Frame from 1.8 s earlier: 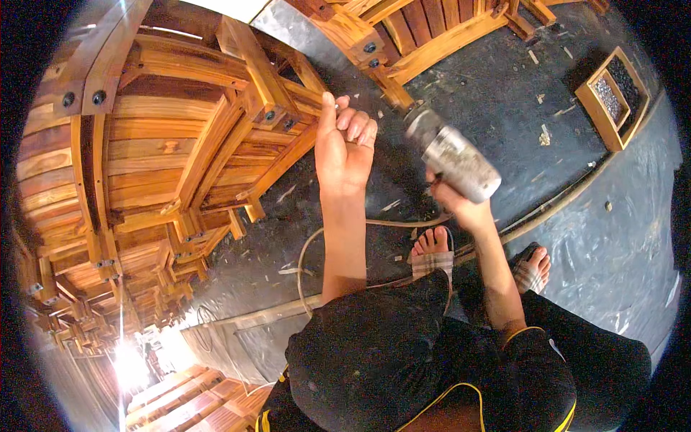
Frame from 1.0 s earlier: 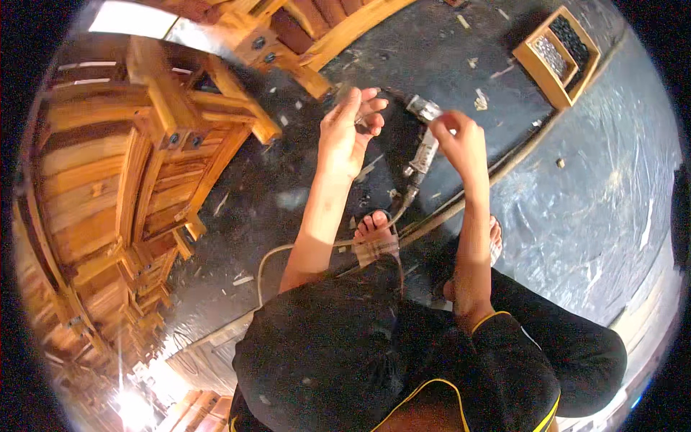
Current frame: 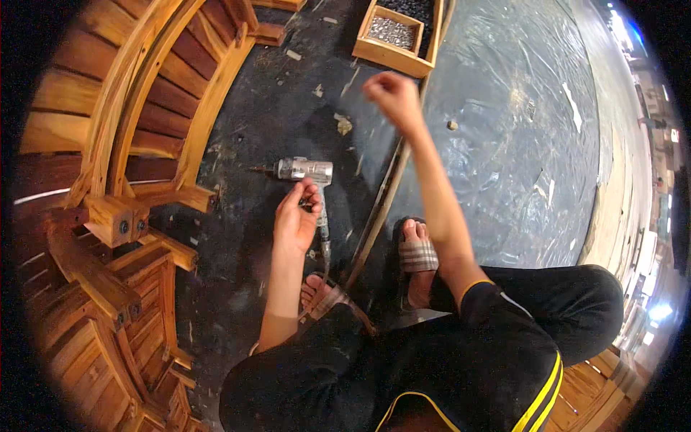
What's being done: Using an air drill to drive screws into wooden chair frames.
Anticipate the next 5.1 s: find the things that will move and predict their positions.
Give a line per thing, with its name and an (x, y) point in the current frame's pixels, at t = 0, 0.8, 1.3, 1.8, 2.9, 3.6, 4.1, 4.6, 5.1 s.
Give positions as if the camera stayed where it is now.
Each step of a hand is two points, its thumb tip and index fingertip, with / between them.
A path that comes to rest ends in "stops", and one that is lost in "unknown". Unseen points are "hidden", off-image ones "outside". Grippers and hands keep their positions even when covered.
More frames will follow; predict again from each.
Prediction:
silver air drill: (308, 173) (308, 173) (308, 173) (308, 173) (308, 173) (307, 171) (310, 171) (338, 123) (269, 242)
black plastic foot cap with screw: hidden hidden hidden (329, 244) (312, 238) (287, 253) (265, 268) hidden hidden
black plastic foot cap with screw: hidden hidden hidden (317, 239) (303, 236) hidden hidden hidden hidden
left hand: (297, 184)/(307, 181) (320, 228)/(327, 213) (331, 243)/(343, 223) (317, 231)/(336, 198) (299, 218)/(313, 212) (270, 239)/(283, 231) (243, 253)/(253, 239) (214, 268)/(227, 254) (135, 256)/(157, 243)
right hand: (367, 90)/(367, 87) (372, 149)/(371, 142) (428, 49)/(434, 47) (383, 27)/(376, 13) (337, 108)/(330, 104) (304, 199)/(321, 198) (301, 196)/(306, 191) (325, 188)/(297, 144) (270, 288)/(251, 272)

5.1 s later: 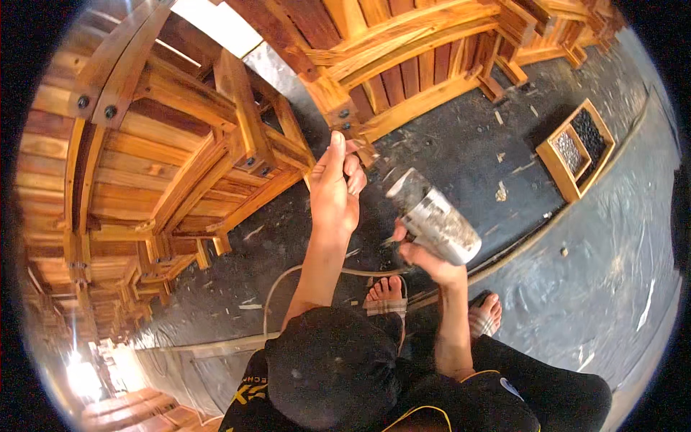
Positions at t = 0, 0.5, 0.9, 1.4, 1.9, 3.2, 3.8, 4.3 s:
silver air drill: (435, 219) (422, 219) (429, 214) (431, 217) (442, 212) (421, 219) (428, 213) (448, 177)
black plastic foot cap with screw: hidden hidden hidden hidden (351, 169) (334, 138) (339, 131) (323, 74)
left hand: (332, 137)/(357, 147) (332, 125)/(350, 148) (345, 157)/(363, 147) (336, 170)/(349, 167) (344, 159)/(355, 148) (314, 128)/(341, 131) (321, 121)/(341, 123) (302, 59)/(331, 67)
right hand: (401, 250)/(401, 228) (403, 250)/(397, 237) (402, 240)/(398, 225) (402, 241)/(399, 227) (414, 239)/(408, 217) (400, 245)/(394, 233) (404, 243)/(398, 227) (412, 205)/(403, 191)

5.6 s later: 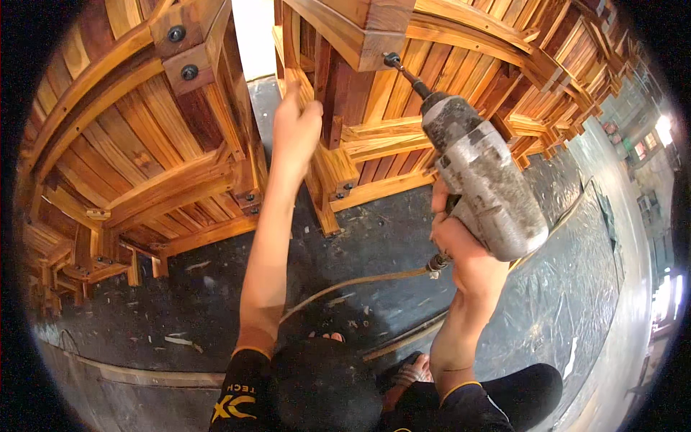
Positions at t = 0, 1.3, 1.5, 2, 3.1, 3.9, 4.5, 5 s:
silver air drill: (486, 178) (493, 167) (492, 168) (498, 163) (477, 212) (443, 252) (433, 251) (436, 248)
left hand: (312, 104)/(309, 86) (338, 107)/(323, 89) (337, 107)/(323, 90) (340, 234)/(334, 204) (307, 264)/(316, 258) (372, 122)/(381, 139) (387, 125)/(395, 148) (317, 276)/(323, 265)
right hand: (440, 218)/(440, 198) (451, 210)/(450, 186) (451, 208)/(450, 185) (456, 203)/(454, 182) (435, 246)/(443, 216) (412, 285)/(417, 271) (402, 281)/(406, 262) (403, 268)/(406, 251)

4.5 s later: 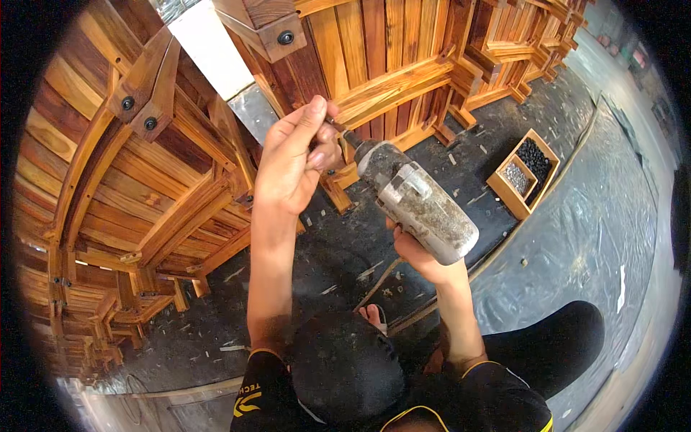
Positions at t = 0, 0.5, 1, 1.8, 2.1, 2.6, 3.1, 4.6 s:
silver air drill: (418, 202) (427, 198) (439, 197) (422, 215) (421, 211) (420, 193) (410, 107) (424, 65)
black plastic foot cap with screw: (328, 119) hidden hidden (315, 105) (323, 102) (321, 79) (303, 14) (272, 5)
left hand: (315, 98)/(334, 115) (332, 256)/(335, 245) (334, 287)/(340, 284) (290, 89)/(328, 98) (301, 90)/(334, 94) (293, 70)/(329, 75) (286, 25)/(316, 14) outside
right hand: (395, 240)/(392, 220) (399, 227)/(396, 209) (404, 223)/(401, 209) (397, 235)/(392, 225) (391, 236)/(385, 215) (387, 224)/(385, 198) (383, 151)/(378, 127) (394, 140)/(382, 100)

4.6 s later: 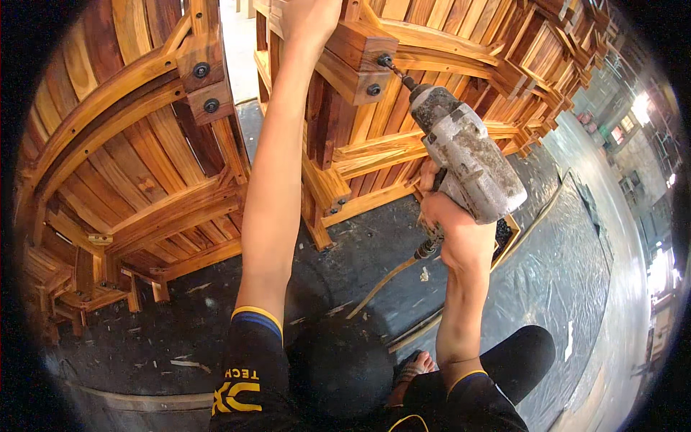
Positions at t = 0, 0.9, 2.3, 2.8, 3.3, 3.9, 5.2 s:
silver air drill: (468, 153) (469, 149) (428, 167) (452, 274) (423, 288) (433, 281) (431, 279)
left hand: outside outside (534, 78)/(530, 73) outside (345, 20)/(336, 14) (520, 134)/(508, 115) (505, 164)/(497, 151)
right hand: (429, 201)/(431, 169) (426, 181)/(430, 158) (444, 198)/(446, 193) (451, 279)/(453, 275) (425, 304)/(432, 295) (435, 296)/(441, 288) (431, 292)/(442, 283)

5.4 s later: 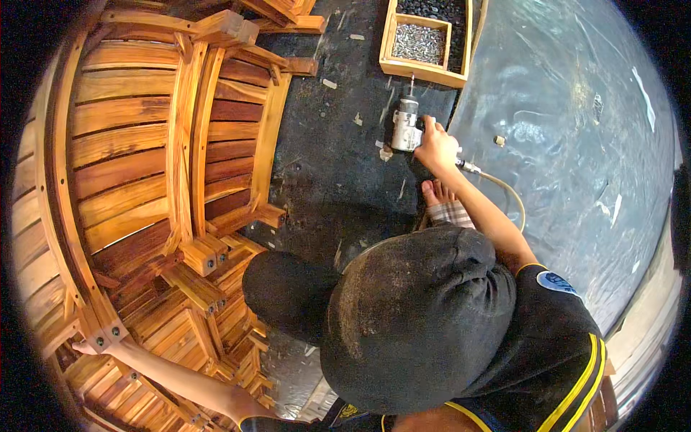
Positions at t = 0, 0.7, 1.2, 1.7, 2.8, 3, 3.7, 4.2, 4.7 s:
silver air drill: (407, 126) (417, 126) (399, 131) (401, 137) (403, 144) (406, 135) (400, 133) stops
left hand: (144, 137)/(138, 115) (216, 130)/(204, 101) (372, 102)/(372, 55) (406, 115)/(401, 59) (410, 81)/(408, 86) (402, 75)/(398, 71) (397, 72)/(409, 57) (398, 75)/(409, 58) (403, 77)/(410, 61)
right hand: (421, 141)/(425, 119) (417, 143)/(421, 124) (416, 149)/(419, 127) (418, 151)/(419, 129) (418, 150)/(418, 132) (420, 151)/(423, 133) (416, 150)/(421, 132) (413, 150)/(417, 130) (420, 148)/(424, 131)

